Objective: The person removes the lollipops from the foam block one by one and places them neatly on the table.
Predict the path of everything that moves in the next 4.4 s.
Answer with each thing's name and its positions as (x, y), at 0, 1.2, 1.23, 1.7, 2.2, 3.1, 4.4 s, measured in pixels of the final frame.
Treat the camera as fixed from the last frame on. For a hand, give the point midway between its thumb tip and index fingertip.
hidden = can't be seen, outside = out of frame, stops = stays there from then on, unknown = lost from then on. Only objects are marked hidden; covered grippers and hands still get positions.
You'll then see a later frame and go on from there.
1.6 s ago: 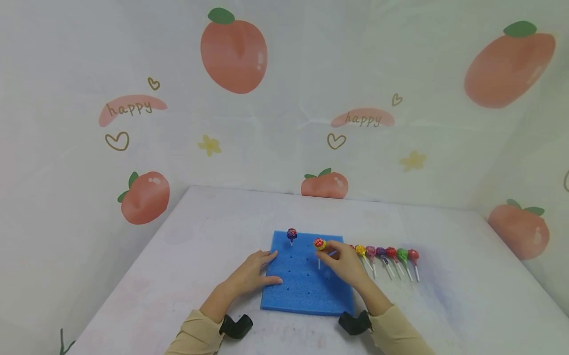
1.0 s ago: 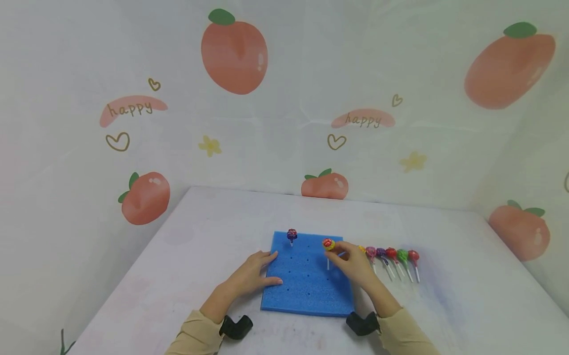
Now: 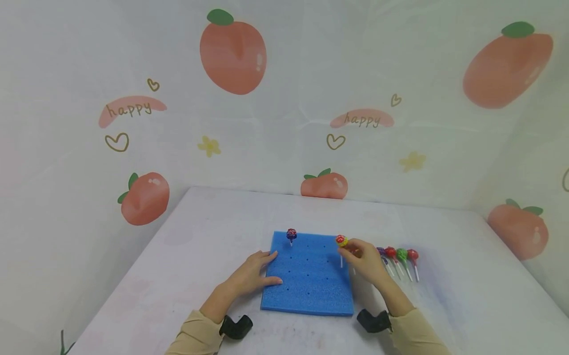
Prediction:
yellow and red wrapped lollipop: (341, 243) (368, 242) (370, 242) (382, 243) (396, 244) (417, 248) (425, 254)
right hand: (338, 252) (366, 253) (367, 253) (380, 254) (394, 254) (417, 257) (426, 262)

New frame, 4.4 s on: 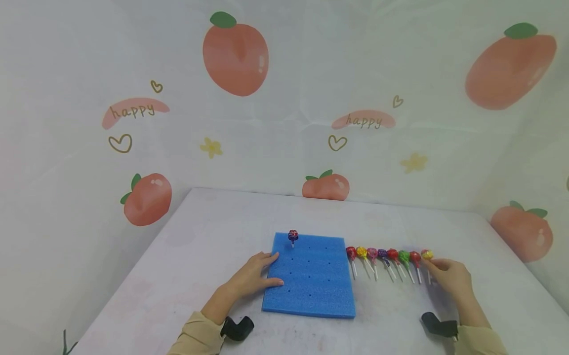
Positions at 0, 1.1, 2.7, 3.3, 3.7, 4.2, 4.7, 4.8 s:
right hand: (428, 264) (429, 269) (432, 264) (420, 256) (400, 250) (366, 248) (339, 249) (334, 250)

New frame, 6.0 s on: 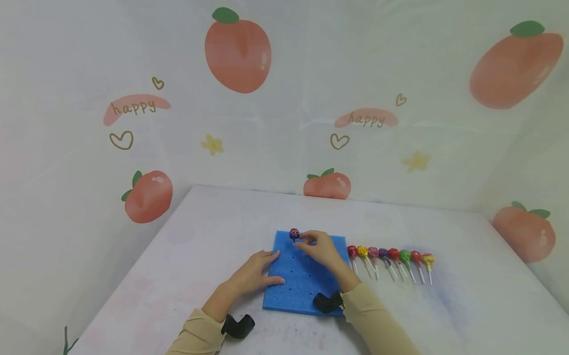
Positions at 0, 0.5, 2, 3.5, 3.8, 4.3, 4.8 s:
purple wrapped lollipop: (294, 235) (294, 234) (299, 231) (321, 237) (326, 238) (336, 239) (344, 240)
right hand: (295, 243) (292, 240) (294, 238) (317, 244) (322, 245) (332, 246) (340, 247)

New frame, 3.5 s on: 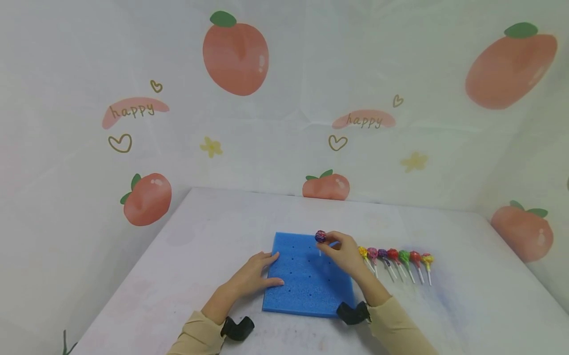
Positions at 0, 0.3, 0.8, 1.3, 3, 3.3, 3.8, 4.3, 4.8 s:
purple wrapped lollipop: (320, 238) (325, 239) (335, 240) (343, 241) (373, 243) (380, 243) (390, 242) (400, 244) (410, 245)
right hand: (316, 245) (321, 246) (331, 247) (339, 248) (369, 253) (376, 253) (388, 254) (398, 254) (410, 254)

